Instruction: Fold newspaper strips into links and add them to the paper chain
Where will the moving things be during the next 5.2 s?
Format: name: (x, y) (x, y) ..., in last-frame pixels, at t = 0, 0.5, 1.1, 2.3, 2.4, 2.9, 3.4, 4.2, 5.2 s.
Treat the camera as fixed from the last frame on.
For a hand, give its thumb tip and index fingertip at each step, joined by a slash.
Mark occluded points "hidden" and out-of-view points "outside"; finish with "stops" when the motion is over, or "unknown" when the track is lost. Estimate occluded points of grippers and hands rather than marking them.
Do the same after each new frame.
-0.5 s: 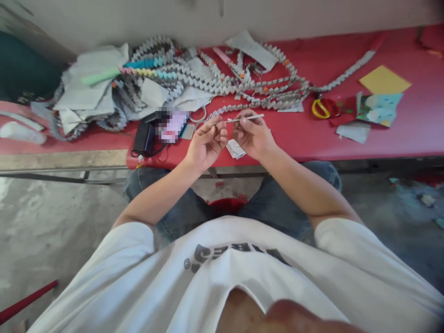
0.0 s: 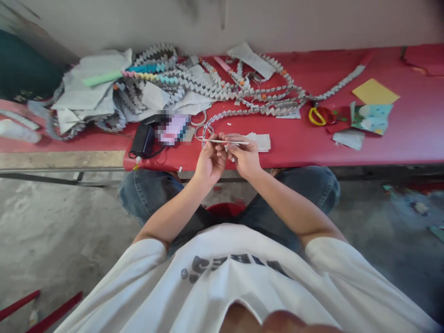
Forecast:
folded newspaper strip: (228, 142) (226, 144) (225, 157) (225, 161) (225, 160) (226, 160) (227, 158) stops
left hand: (209, 140)/(214, 139) (214, 140)/(213, 143) (222, 153)/(220, 157) (220, 165)/(220, 165) (220, 166)/(220, 165) (223, 163)/(225, 162) (224, 161)/(223, 160) (221, 162)/(221, 160) (224, 163)/(220, 161)
right hand: (225, 145)/(227, 141) (231, 141)/(232, 144) (230, 152)/(232, 154) (228, 162)/(229, 164) (228, 162)/(229, 164) (230, 161)/(225, 161) (230, 159)/(231, 162) (229, 158)/(225, 160) (230, 156)/(227, 160)

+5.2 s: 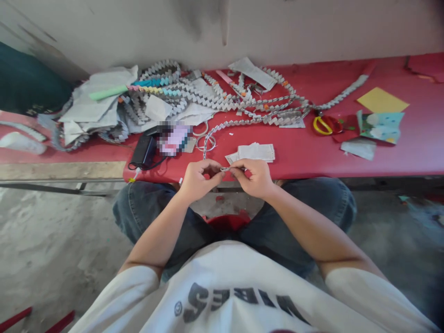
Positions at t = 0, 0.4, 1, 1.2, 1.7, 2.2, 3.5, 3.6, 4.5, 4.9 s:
left hand: (226, 175)/(221, 173) (224, 166)/(217, 172) (225, 161)/(226, 160) (224, 162)/(225, 166) (221, 161)/(220, 161) (229, 175)/(229, 171) (222, 176)/(228, 172) (222, 175)/(228, 172) (228, 173)/(227, 170) (224, 170)/(225, 172)
right hand: (232, 169)/(229, 173) (232, 172)/(229, 174) (228, 172)/(229, 175) (226, 173)/(226, 176) (222, 169)/(224, 171) (222, 176)/(230, 180) (228, 179)/(228, 180) unknown

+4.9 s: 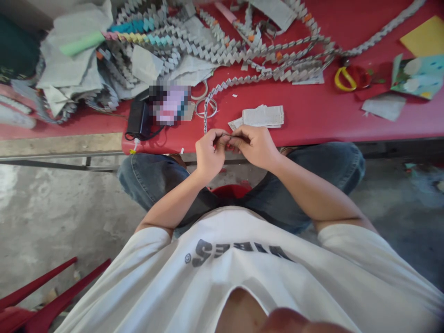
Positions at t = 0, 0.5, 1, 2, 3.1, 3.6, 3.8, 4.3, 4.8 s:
left hand: (227, 134)/(228, 138) (228, 134)/(227, 144) (231, 138)/(227, 147) (226, 129)/(222, 145) (214, 133)/(203, 132) (223, 124)/(222, 126) (223, 127)/(223, 126) (226, 126)/(225, 126) (222, 126)/(217, 125)
right hand: (227, 140)/(231, 143) (228, 144)/(233, 147) (230, 146)/(238, 151) (225, 145)/(232, 147) (226, 136)/(230, 136) (238, 138)/(235, 137) (237, 137)/(232, 139) (234, 132)/(235, 134) (226, 142)/(227, 134)

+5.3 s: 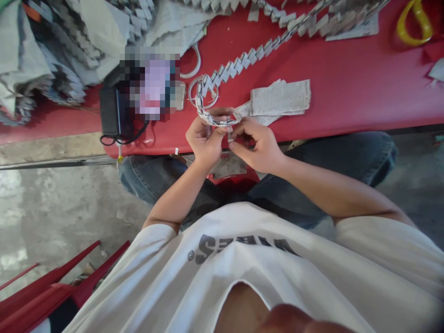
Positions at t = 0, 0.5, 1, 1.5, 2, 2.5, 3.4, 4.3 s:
folded newspaper strip: (231, 133) (241, 133) (243, 135) (245, 136) (244, 136) (244, 134) (239, 133) (240, 133)
zigzag newspaper chain: (234, 67) (243, 69) (245, 71) (247, 74) (249, 73) (244, 71) (239, 74) (244, 75)
left hand: (230, 127)/(224, 123) (227, 133)/(223, 130) (230, 137)/(230, 132) (230, 140)/(231, 135) (231, 135)/(228, 133) (228, 130)/(228, 128) (232, 131)/(229, 127) (231, 136)/(225, 128)
right hand: (230, 145)/(233, 145) (239, 129)/(250, 138) (238, 130)/(249, 138) (239, 134)/(253, 141) (236, 128)/(257, 141) (247, 118)/(252, 138) (240, 122)/(240, 136) (232, 134)/(232, 133)

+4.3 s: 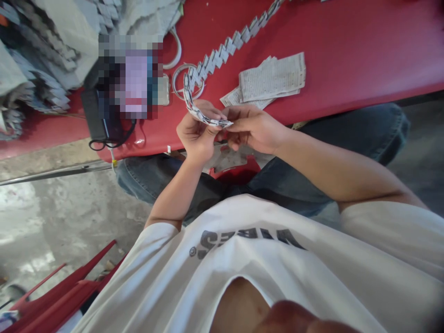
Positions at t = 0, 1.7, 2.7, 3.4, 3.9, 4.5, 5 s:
folded newspaper strip: (228, 123) (232, 121) (226, 129) (226, 127) (226, 129) (227, 128) (226, 132)
zigzag newspaper chain: (221, 56) (222, 60) (222, 61) (217, 64) stops
left hand: (218, 127)/(213, 119) (219, 130)/(217, 124) (218, 129)/(222, 126) (223, 125)/(226, 126) (224, 128)/(224, 131) (221, 127)/(223, 130) (221, 128)/(221, 127)
right hand: (219, 125)/(220, 124) (230, 114)/(229, 117) (238, 126)/(223, 131) (228, 125)/(221, 131) (226, 128)/(223, 130) (222, 118)/(229, 111) (221, 134)/(229, 121)

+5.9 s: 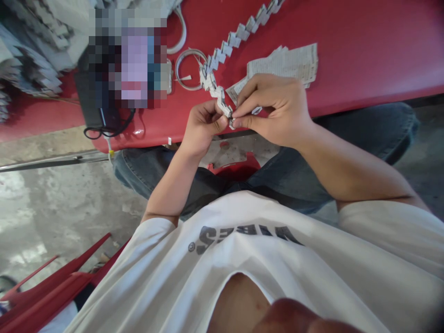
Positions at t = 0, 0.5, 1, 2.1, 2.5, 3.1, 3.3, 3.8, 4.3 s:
folded newspaper strip: (232, 122) (234, 121) (230, 117) (230, 113) (232, 122) (231, 115) (229, 108) (196, 126) (172, 112)
zigzag newspaper chain: (226, 48) (226, 47) (225, 49) (229, 48) (233, 48) (229, 48) (229, 47) (233, 41) (223, 52)
left hand: (229, 117)/(227, 120) (232, 113)/(226, 119) (227, 105)/(221, 119) (227, 101)/(220, 116) (227, 99)/(219, 114) (226, 96)/(221, 114) (222, 96)/(215, 108) (191, 110)/(201, 115) (174, 110)/(173, 104)
right hand: (228, 124)/(235, 121) (230, 123)/(236, 115) (230, 113)/(234, 122) (234, 125)/(223, 105) (233, 117)/(233, 115) (235, 113)/(232, 103) (225, 119)/(230, 106) (221, 116)/(226, 107) (232, 102)/(234, 101)

